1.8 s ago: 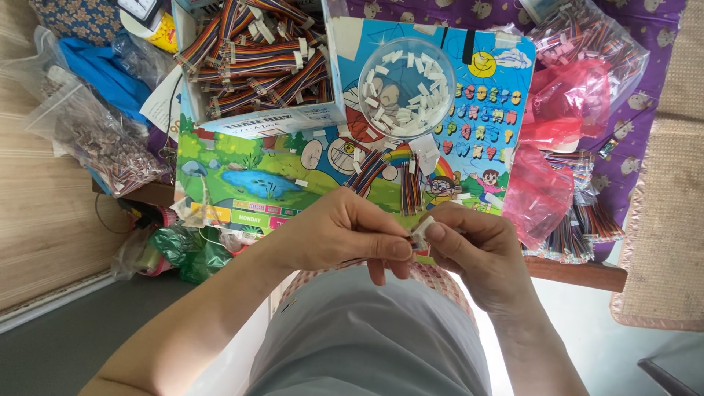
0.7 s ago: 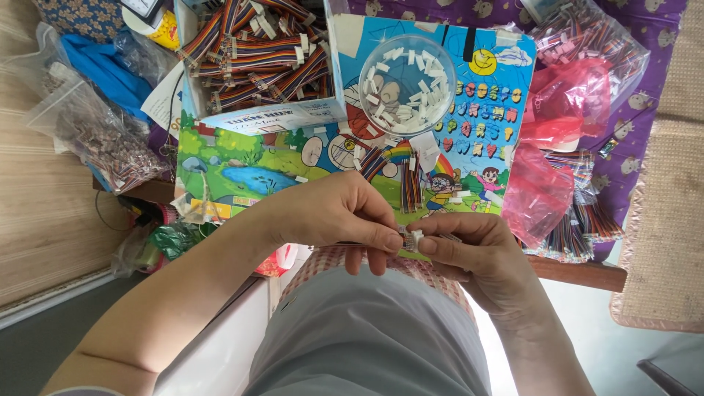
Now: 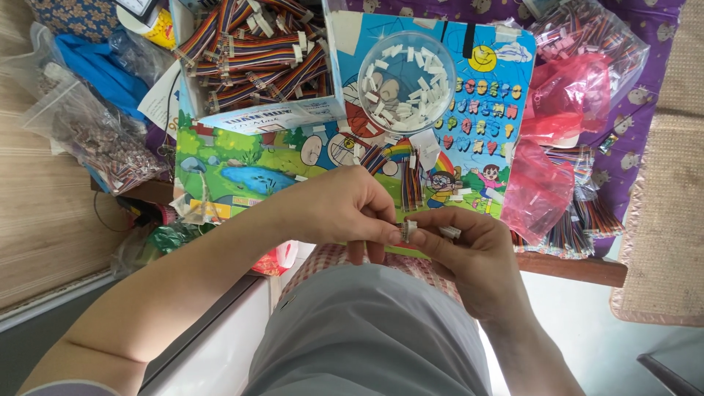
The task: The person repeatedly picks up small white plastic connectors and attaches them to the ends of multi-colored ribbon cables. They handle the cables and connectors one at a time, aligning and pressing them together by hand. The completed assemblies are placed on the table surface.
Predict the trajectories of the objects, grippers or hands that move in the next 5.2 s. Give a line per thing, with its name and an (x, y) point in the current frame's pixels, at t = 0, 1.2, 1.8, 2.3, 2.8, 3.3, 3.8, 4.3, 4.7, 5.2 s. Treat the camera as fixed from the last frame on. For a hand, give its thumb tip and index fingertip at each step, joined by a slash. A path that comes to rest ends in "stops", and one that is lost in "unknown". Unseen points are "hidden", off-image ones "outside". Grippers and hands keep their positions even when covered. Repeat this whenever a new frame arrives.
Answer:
rainbow ribbon cable: (372, 238) (361, 193) hidden hidden hidden hidden hidden hidden hidden hidden
rainbow ribbon cable: (371, 160) hidden (361, 170) (386, 175) (381, 176) (388, 246) (380, 211) (382, 227) (385, 243) (339, 195)
small white plastic connector: (410, 230) (390, 196) hidden hidden hidden hidden hidden hidden hidden hidden
handful of white connectors: (450, 232) hidden (452, 230) hidden hidden hidden (435, 219) (424, 237) (427, 249) hidden
left hand: (395, 238)/(404, 245) (378, 201)/(373, 210) (362, 197)/(342, 177) (381, 204)/(371, 217) (397, 195)/(404, 192) (411, 237)/(423, 232) (395, 207)/(403, 216) (391, 221)/(398, 227) (401, 248)/(407, 254) (367, 185)/(378, 192)
right hand: (412, 236)/(414, 220) (400, 211)/(398, 203) (445, 190)/(430, 180) (385, 197)/(374, 196) (380, 213)/(375, 210) (406, 196)/(396, 199) (437, 201)/(417, 176) (418, 214)/(398, 194) (403, 224)/(391, 201) (429, 215)/(420, 201)

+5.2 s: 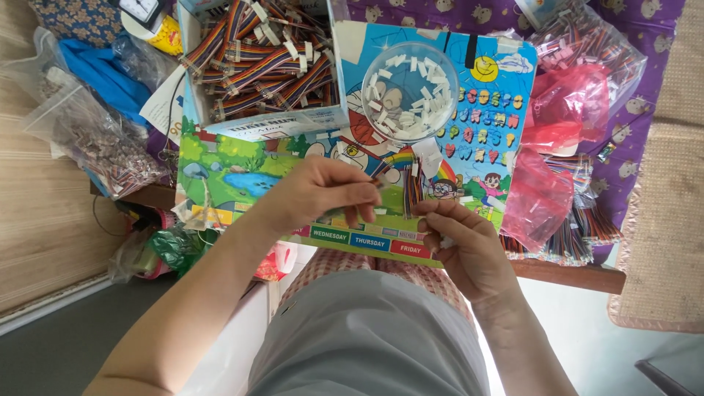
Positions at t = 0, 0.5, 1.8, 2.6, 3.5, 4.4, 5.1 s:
rainbow ribbon cable: (347, 204) (299, 195) (385, 239) (384, 244) (387, 243) (381, 228) (258, 51)
small white plastic connector: hidden hidden (404, 223) (427, 232) (423, 234) (408, 225) hidden
handful of white connectors: hidden hidden (423, 216) hidden (456, 232) (445, 231) hidden
left hand: (374, 193)/(385, 201) (316, 179)/(321, 180) (405, 242)/(412, 248) (414, 243)/(423, 251) (407, 243)/(419, 243) (395, 231)/(394, 251) (295, 79)/(290, 75)
right hand: (432, 223)/(423, 208) (382, 219)/(384, 211) (404, 227)/(397, 213) (434, 245)/(426, 224) (427, 243)/(424, 227) (408, 234)/(411, 223) (468, 188)/(449, 189)

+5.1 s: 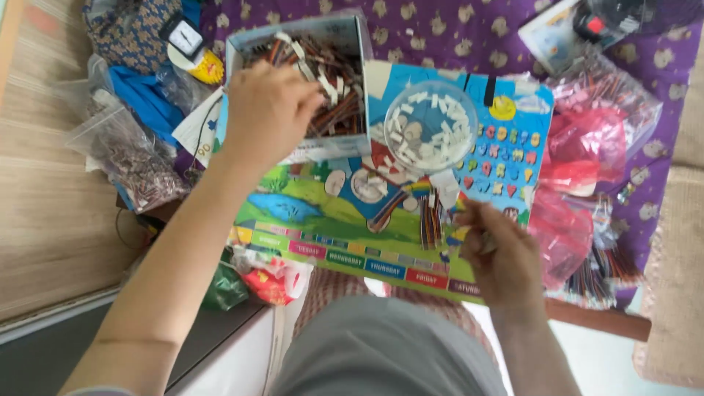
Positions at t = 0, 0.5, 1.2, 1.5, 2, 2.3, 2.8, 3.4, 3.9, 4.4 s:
rainbow ribbon cable: (388, 209) (383, 196) (422, 255) (419, 326) (334, 323) (313, 282) (365, 320) (402, 355) (385, 340) (368, 333)
small white plastic connector: hidden hidden hidden hidden hidden hidden (393, 308) (418, 316) (424, 311) (412, 306)
left hand: (321, 95)/(316, 92) (381, 212)/(370, 203) (432, 237)/(445, 240) (440, 313)/(444, 319) (369, 307)/(360, 316) (337, 279)/(341, 280) (374, 330)/(386, 330) (418, 355)/(424, 358) (409, 337)/(403, 344) (393, 328)/(391, 335)
right hand: (486, 209)/(467, 209) (442, 233)/(430, 231) (416, 279)/(405, 278) (460, 266)/(437, 258) (376, 275)/(362, 272) (368, 273)/(354, 238) (396, 302)/(390, 320) (427, 331)/(412, 309) (432, 320)/(425, 303) (422, 316)/(413, 295)

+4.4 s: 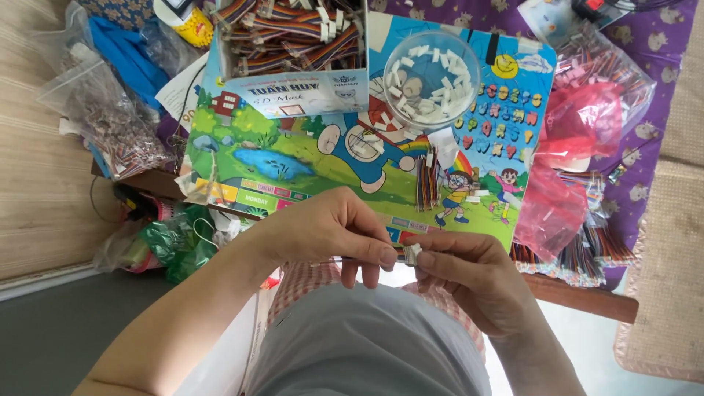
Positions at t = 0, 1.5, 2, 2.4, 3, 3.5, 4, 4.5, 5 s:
rainbow ribbon cable: (368, 257) (384, 253) (372, 256) (371, 258) outside hidden hidden hidden hidden
rainbow ribbon cable: hidden hidden hidden hidden (426, 184) (428, 184) (424, 197) (427, 180) (414, 207)
small white plastic connector: (412, 254) (410, 253) (398, 260) (399, 262) outside hidden hidden hidden hidden
left hand: (395, 260)/(391, 272) (402, 266)/(384, 279) (386, 271)/(381, 283) (388, 268)/(366, 285) (301, 25)/outside (381, 180)/(382, 179) (424, 195)/(432, 190) (423, 196)/(427, 195) (423, 191)/(439, 190)
right hand: (423, 263)/(414, 244) (409, 260)/(408, 252) (398, 267)/(398, 259) (397, 268)/(395, 259) (434, 214)/(433, 213) (413, 209)/(430, 208) (427, 211)/(434, 223) (425, 212)/(410, 215) (411, 242)/(401, 241)

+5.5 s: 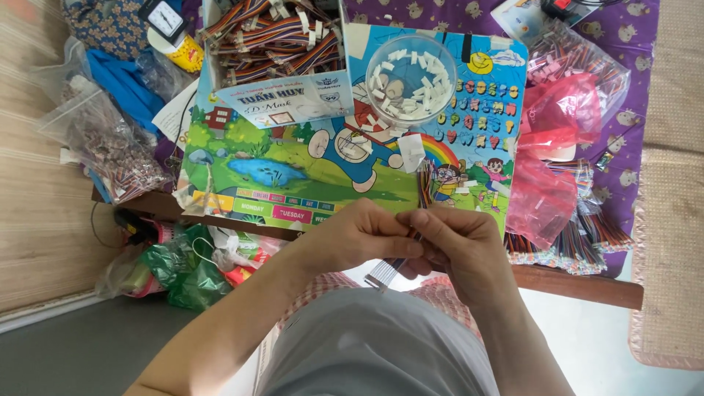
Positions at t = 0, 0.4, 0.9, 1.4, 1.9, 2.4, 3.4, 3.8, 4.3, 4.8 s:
rainbow ribbon cable: (394, 262) (382, 256) (375, 242) (368, 255) (369, 271) (348, 266) (350, 261) (350, 261) (355, 261) (364, 253)
small white plastic connector: hidden hidden (405, 232) (399, 245) (404, 251) (398, 256) (400, 256) (398, 259) (397, 260) (398, 249)
left hand: (422, 250)/(431, 254) (412, 233)/(419, 238) (395, 241)/(405, 245) (386, 259)/(399, 261) (392, 279)/(403, 281) (380, 269)/(388, 273) (380, 268)/(388, 269) (380, 268)/(388, 266) (380, 264)/(391, 262) (383, 261)/(393, 266)
right hand: (412, 212)/(398, 216) (418, 207)/(403, 211) (420, 229)/(410, 215) (404, 255)/(397, 237) (404, 261)/(402, 228) (409, 262)/(400, 243) (410, 260)/(401, 245) (408, 263)/(400, 247) (401, 264)/(398, 249) (398, 255)/(400, 242)

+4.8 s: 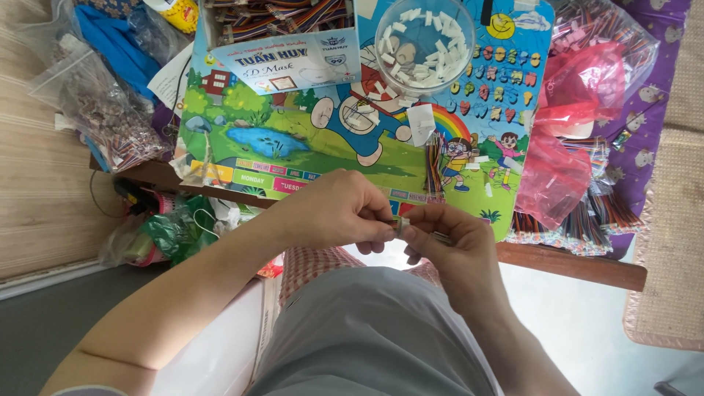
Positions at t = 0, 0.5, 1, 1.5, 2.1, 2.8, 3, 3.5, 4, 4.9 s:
rainbow ribbon cable: (368, 229) (370, 219) (368, 214) outside hidden hidden hidden hidden hidden hidden
rainbow ribbon cable: hidden hidden hidden (440, 162) (431, 169) (427, 171) (413, 184) (412, 236) (400, 241) (394, 224)
left hand: (389, 238)/(398, 242) (385, 224)/(392, 238) (385, 216)/(379, 235) outside (422, 184)/(423, 189) (448, 189)/(456, 185) (425, 161)/(441, 155) (435, 216)/(451, 216) (438, 225)/(445, 224) (418, 233)/(425, 236)
right hand: (403, 232)/(406, 218) (400, 228)/(403, 216) (397, 223)/(397, 212) (457, 189)/(453, 191) (440, 188)/(438, 192) (428, 206)/(415, 208) (418, 218)/(408, 219) (462, 207)/(441, 202) (445, 200)/(434, 198) (437, 220)/(429, 193)

